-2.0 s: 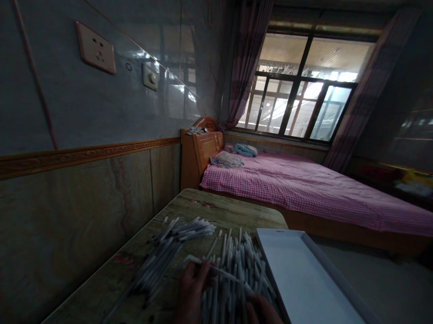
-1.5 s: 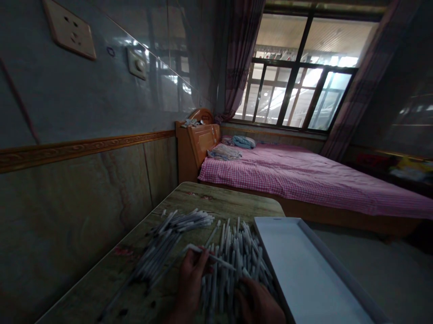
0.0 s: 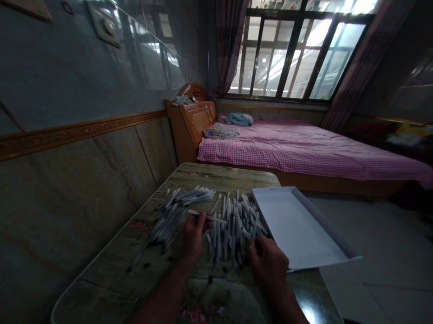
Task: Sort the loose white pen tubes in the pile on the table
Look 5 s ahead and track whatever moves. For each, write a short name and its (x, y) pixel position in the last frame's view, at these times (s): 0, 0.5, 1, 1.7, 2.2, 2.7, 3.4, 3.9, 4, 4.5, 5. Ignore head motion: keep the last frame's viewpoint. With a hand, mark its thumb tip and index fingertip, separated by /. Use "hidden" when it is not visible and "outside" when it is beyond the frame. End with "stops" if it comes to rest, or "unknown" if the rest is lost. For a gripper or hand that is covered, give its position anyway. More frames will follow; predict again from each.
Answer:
white pen tube: (207, 217) (226, 232) (224, 238) (220, 242) hidden hidden hidden hidden hidden hidden hidden
white pen tube: hidden hidden hidden hidden hidden hidden (191, 218) (222, 231) (225, 235) (228, 228) (219, 231)
left hand: (205, 212)/(202, 215) (227, 227)/(223, 228) (217, 220)/(220, 226) (211, 220)/(210, 213) (211, 218)/(213, 211) (194, 213)/(198, 207) (188, 224)/(193, 214) (218, 233)/(223, 230) (224, 240)/(232, 237) (226, 239)/(227, 239) (223, 228)/(224, 231)
right hand: (253, 240)/(256, 250) (247, 246)/(242, 238) (236, 250)/(232, 256) (235, 253)/(229, 244) (208, 303)/(212, 289) (213, 283)/(213, 281) (219, 271)/(216, 276) (240, 247)/(240, 229) (239, 247)/(237, 234) (247, 235)/(241, 233) (233, 245)/(226, 247)

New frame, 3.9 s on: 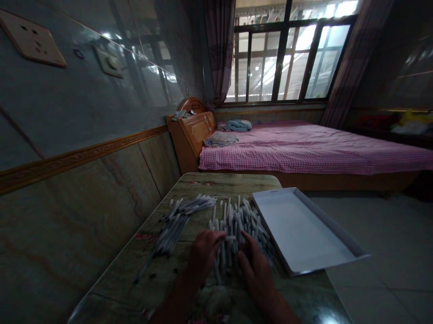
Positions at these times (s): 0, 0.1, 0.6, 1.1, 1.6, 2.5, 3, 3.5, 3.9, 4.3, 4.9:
white pen tube: (223, 238) (226, 242) (229, 234) (220, 238) (205, 228) (226, 240) (230, 245) (229, 241) (227, 236) stops
left hand: (220, 240)/(225, 236) (226, 246)/(233, 243) (227, 245)/(228, 246) (223, 234)/(225, 238) (207, 224)/(210, 229) (227, 242)/(230, 236) (229, 245)/(233, 240) (226, 240)/(223, 225) (223, 234)/(224, 227) (224, 234)/(225, 235) (223, 233)/(223, 234)
right hand: (241, 252)/(241, 235) (240, 252)/(238, 239) (248, 239)/(242, 239) (234, 251)/(228, 254) (237, 252)/(234, 248) (249, 242)/(244, 237) (245, 245)/(243, 248) (247, 242)/(246, 246) (248, 240)/(247, 246) (244, 244)/(242, 251) (245, 242)/(242, 246)

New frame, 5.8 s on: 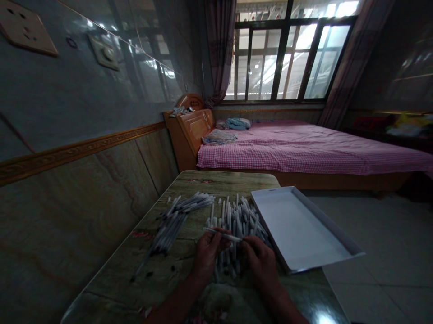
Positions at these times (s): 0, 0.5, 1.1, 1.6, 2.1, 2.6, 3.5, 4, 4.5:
white pen tube: (224, 235) (223, 235) (223, 235) (224, 235) (223, 234) (217, 231) (220, 234) (197, 223) (193, 217)
left hand: (222, 233)/(222, 233) (223, 232)/(222, 232) (222, 232)/(221, 232) (223, 232)/(221, 232) (223, 232)/(222, 232) (215, 227)/(215, 229) (217, 227)/(217, 229) (194, 218)/(196, 222) (195, 219)/(198, 223)

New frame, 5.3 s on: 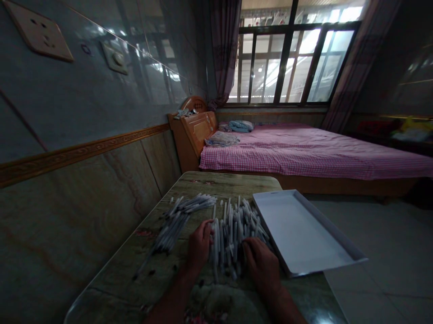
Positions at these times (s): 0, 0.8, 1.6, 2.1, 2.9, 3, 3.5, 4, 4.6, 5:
white pen tube: hidden hidden (198, 206) (221, 235) stops
left hand: (209, 224)/(214, 223) (196, 211)/(200, 208) (204, 206)/(204, 207) (229, 236)/(224, 234) stops

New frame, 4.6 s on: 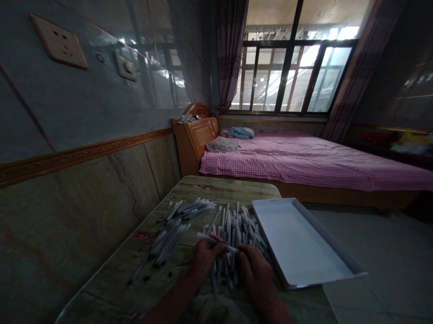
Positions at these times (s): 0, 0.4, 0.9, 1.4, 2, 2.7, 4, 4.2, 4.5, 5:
white pen tube: (218, 243) (218, 243) (219, 243) (215, 240) (213, 236) (217, 241) (222, 247) (228, 253) (220, 254) hidden
left hand: (227, 243)/(221, 243) (226, 242)/(221, 243) (226, 242)/(220, 243) (221, 237)/(217, 240) (218, 235)/(215, 237) (223, 240)/(219, 242) (226, 250)/(231, 253) (231, 257)/(236, 262) (215, 245)/(223, 246) (204, 228)/(210, 232)
right hand: (243, 253)/(237, 253) (242, 254)/(238, 251) (241, 255)/(238, 253) (243, 253)/(240, 253) (240, 261)/(238, 262) (241, 254)/(238, 253) (237, 266)/(230, 257) (230, 271)/(223, 256) unknown

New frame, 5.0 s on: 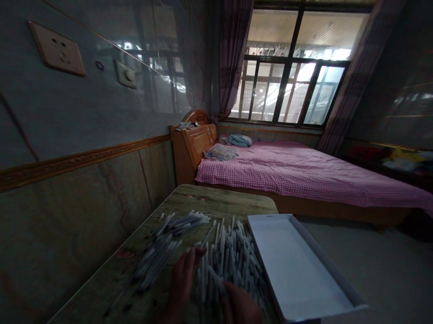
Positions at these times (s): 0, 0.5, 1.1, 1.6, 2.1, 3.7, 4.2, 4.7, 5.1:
large pile of white pen tubes: (231, 261) (231, 261) (228, 261) (233, 259) (222, 259) (218, 260) stops
left hand: (196, 249)/(202, 253) (200, 267)/(200, 251) (218, 266)/(214, 246) (230, 256)/(225, 237) (216, 247)/(213, 234) (174, 254)/(178, 250) (169, 252)/(172, 249) (170, 264)/(172, 267) (173, 258)/(174, 259)

